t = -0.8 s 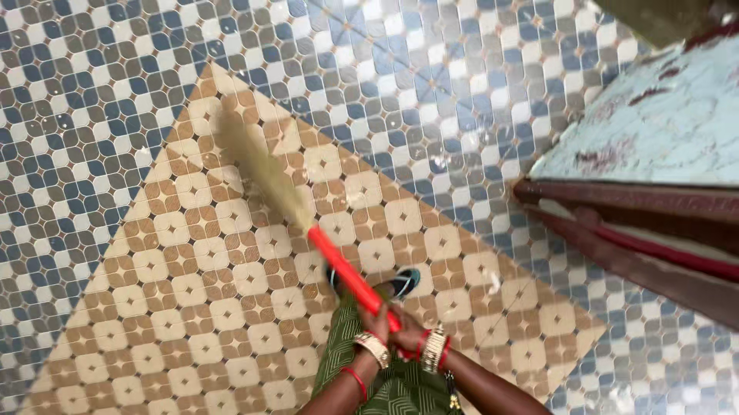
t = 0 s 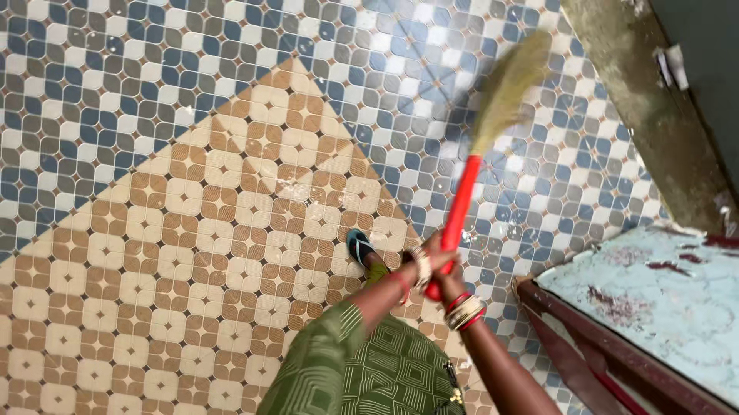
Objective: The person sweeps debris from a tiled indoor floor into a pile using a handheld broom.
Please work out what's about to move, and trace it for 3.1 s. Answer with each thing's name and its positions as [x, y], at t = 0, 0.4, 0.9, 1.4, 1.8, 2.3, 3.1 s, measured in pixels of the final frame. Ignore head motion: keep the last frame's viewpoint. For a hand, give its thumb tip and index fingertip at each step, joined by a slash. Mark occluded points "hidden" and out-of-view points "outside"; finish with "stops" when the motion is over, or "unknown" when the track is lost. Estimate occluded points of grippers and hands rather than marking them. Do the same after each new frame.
grass broom with red handle: [475, 158] [261, 242] [409, 149] [390, 131] [253, 210] [456, 33] [270, 122]
left hand: [456, 255]/[450, 232] [344, 283]/[327, 280] [444, 213]/[428, 206] [429, 236]/[408, 212] [323, 210]/[319, 221] [477, 117]/[461, 118] [348, 123]/[338, 139]
right hand: [431, 270]/[441, 251] [347, 317]/[341, 294] [437, 242]/[434, 237] [416, 267]/[423, 245] [330, 229]/[322, 222] [471, 114]/[454, 121] [361, 142]/[351, 139]

